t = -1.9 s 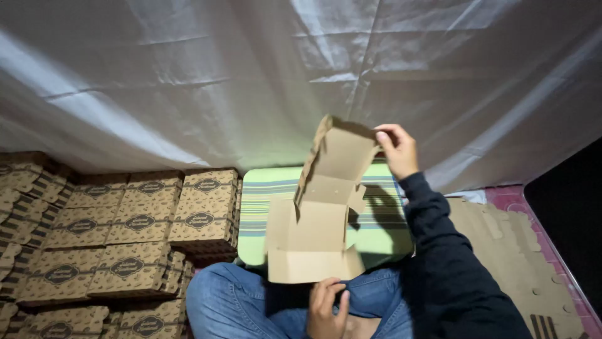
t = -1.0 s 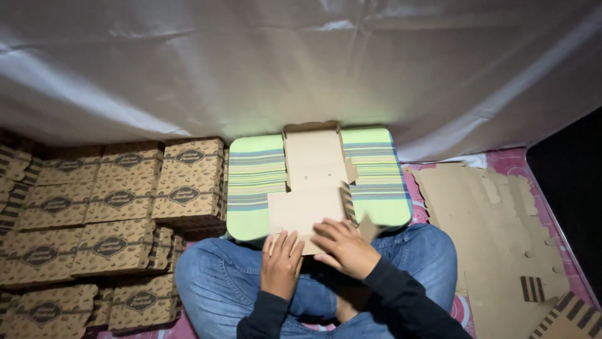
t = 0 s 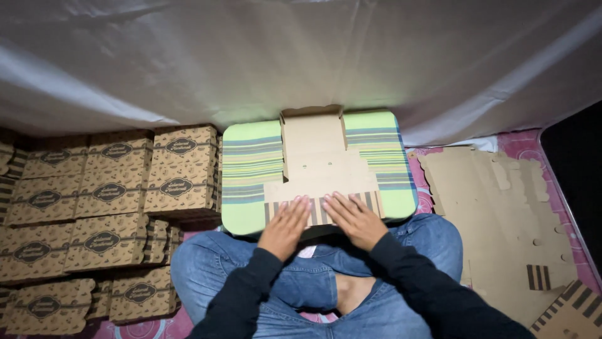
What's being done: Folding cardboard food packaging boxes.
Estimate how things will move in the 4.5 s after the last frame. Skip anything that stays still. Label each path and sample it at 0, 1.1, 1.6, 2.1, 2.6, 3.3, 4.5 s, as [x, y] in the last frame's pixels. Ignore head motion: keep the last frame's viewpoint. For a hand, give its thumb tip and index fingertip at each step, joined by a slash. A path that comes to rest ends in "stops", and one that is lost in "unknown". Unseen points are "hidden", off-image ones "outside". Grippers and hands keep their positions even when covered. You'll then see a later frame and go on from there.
left hand: [299, 225]/[308, 202] [274, 240]/[274, 232] [293, 251]/[288, 249] [297, 249]/[294, 238] [293, 223]/[291, 214] [291, 219]/[290, 211] [282, 223]/[287, 220]
right hand: [339, 222]/[326, 201] [380, 224]/[380, 217] [373, 241]/[387, 229] [366, 239]/[371, 232] [366, 212]/[368, 203] [365, 205]/[367, 197] [290, 233]/[292, 227]

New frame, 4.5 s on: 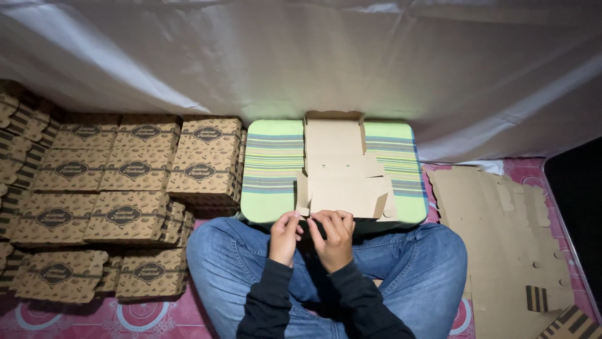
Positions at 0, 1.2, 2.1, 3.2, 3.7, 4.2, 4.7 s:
left hand: [297, 216]/[301, 214] [299, 213]/[302, 212] [316, 199]/[307, 194] [372, 218]/[374, 201] stops
right hand: [310, 222]/[313, 215] [312, 223]/[313, 215] [397, 214]/[403, 207] [377, 211]/[382, 201] [375, 210]/[379, 204] stops

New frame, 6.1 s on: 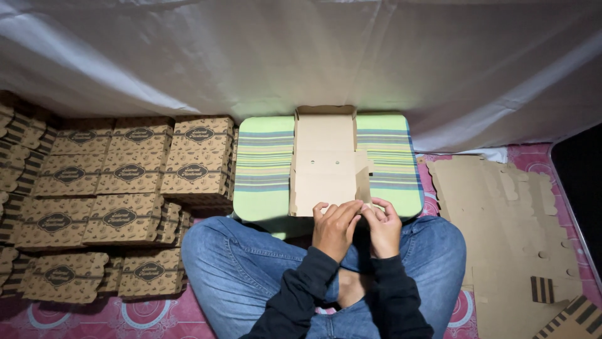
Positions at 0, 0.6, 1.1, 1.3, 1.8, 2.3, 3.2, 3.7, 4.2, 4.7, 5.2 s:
left hand: [358, 217]/[360, 202] [361, 220]/[355, 203] [353, 214]/[350, 219] [354, 213]/[351, 217] [356, 216]/[352, 218] [360, 217]/[354, 205] [361, 221]/[360, 207] [359, 220]/[354, 207] [354, 219]/[353, 207] [356, 219]/[354, 206] [359, 219]/[358, 208]

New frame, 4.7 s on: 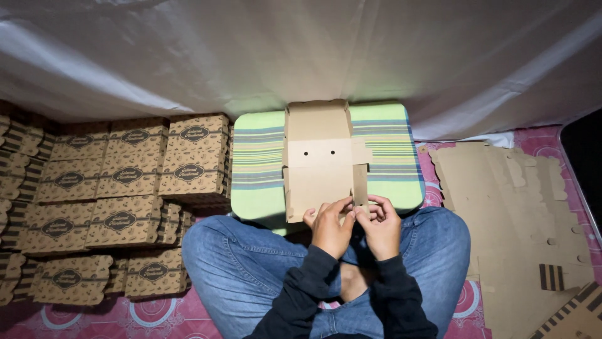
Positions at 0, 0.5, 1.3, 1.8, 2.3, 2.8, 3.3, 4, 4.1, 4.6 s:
left hand: [354, 214]/[351, 201] [357, 214]/[356, 203] [360, 215]/[356, 201] [356, 211]/[356, 201] [294, 178]/[271, 160] [294, 184]/[288, 154] [296, 186]/[292, 163] [324, 171]/[325, 165] [338, 168]/[341, 163] [289, 173]/[288, 167]
right hand: [358, 209]/[366, 196] [363, 213]/[367, 200] [365, 211]/[367, 203] [369, 211]/[359, 207] [369, 178]/[380, 162] [352, 181]/[354, 151] [339, 174]/[344, 159] [354, 167]/[354, 161] stops

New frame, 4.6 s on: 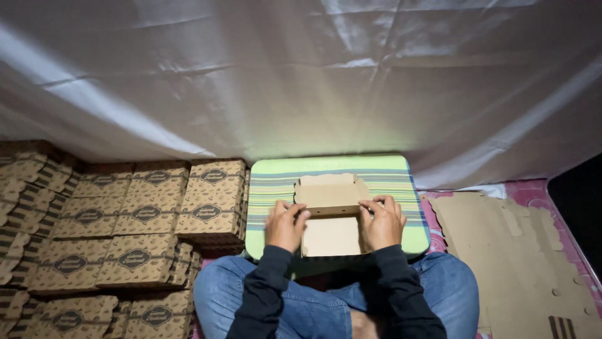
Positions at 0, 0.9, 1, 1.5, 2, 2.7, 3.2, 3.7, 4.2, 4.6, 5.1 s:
left hand: [304, 214]/[302, 208] [303, 225]/[291, 210] [301, 225]/[290, 212] [302, 226]/[294, 214] [300, 227]/[295, 219] [300, 226]/[302, 225] [303, 224]/[300, 221] [358, 214]/[356, 213] [357, 217]/[358, 214] [358, 217]/[359, 215] [364, 220]/[359, 215]
right hand: [361, 209]/[361, 204] [311, 224]/[309, 223] [311, 224]/[309, 224] [311, 227]/[308, 224] [305, 231]/[304, 224] [310, 228]/[307, 226] [360, 216]/[362, 212] [371, 226]/[371, 213] stops

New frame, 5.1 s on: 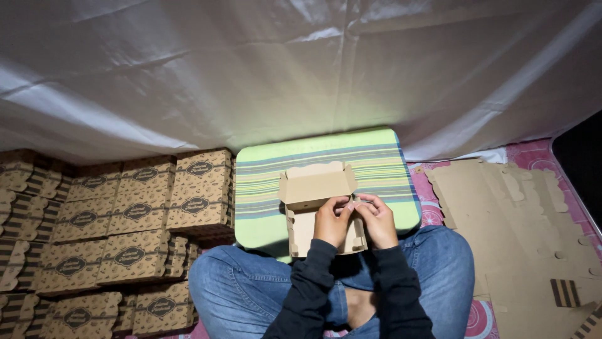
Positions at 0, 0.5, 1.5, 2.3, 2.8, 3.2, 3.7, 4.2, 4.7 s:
brown cardboard food box: [321, 207] [320, 208] [325, 209] [337, 213] [342, 220] [346, 226] [349, 228] [355, 229] [316, 231]
left hand: [352, 205]/[347, 200] [352, 209]/[344, 202] [305, 197]/[297, 194] [295, 206]/[288, 193] [303, 209]/[305, 200] [309, 211]/[311, 204] [313, 214]/[314, 203] [312, 211]/[309, 200] [261, 204]/[257, 194]
right hand: [359, 206]/[358, 195] [360, 203]/[358, 198] [356, 203]/[358, 198] [297, 189]/[298, 181] [317, 209]/[314, 206] [322, 211]/[320, 202] [321, 211]/[321, 204] [316, 209]/[319, 201] [364, 197]/[366, 187]

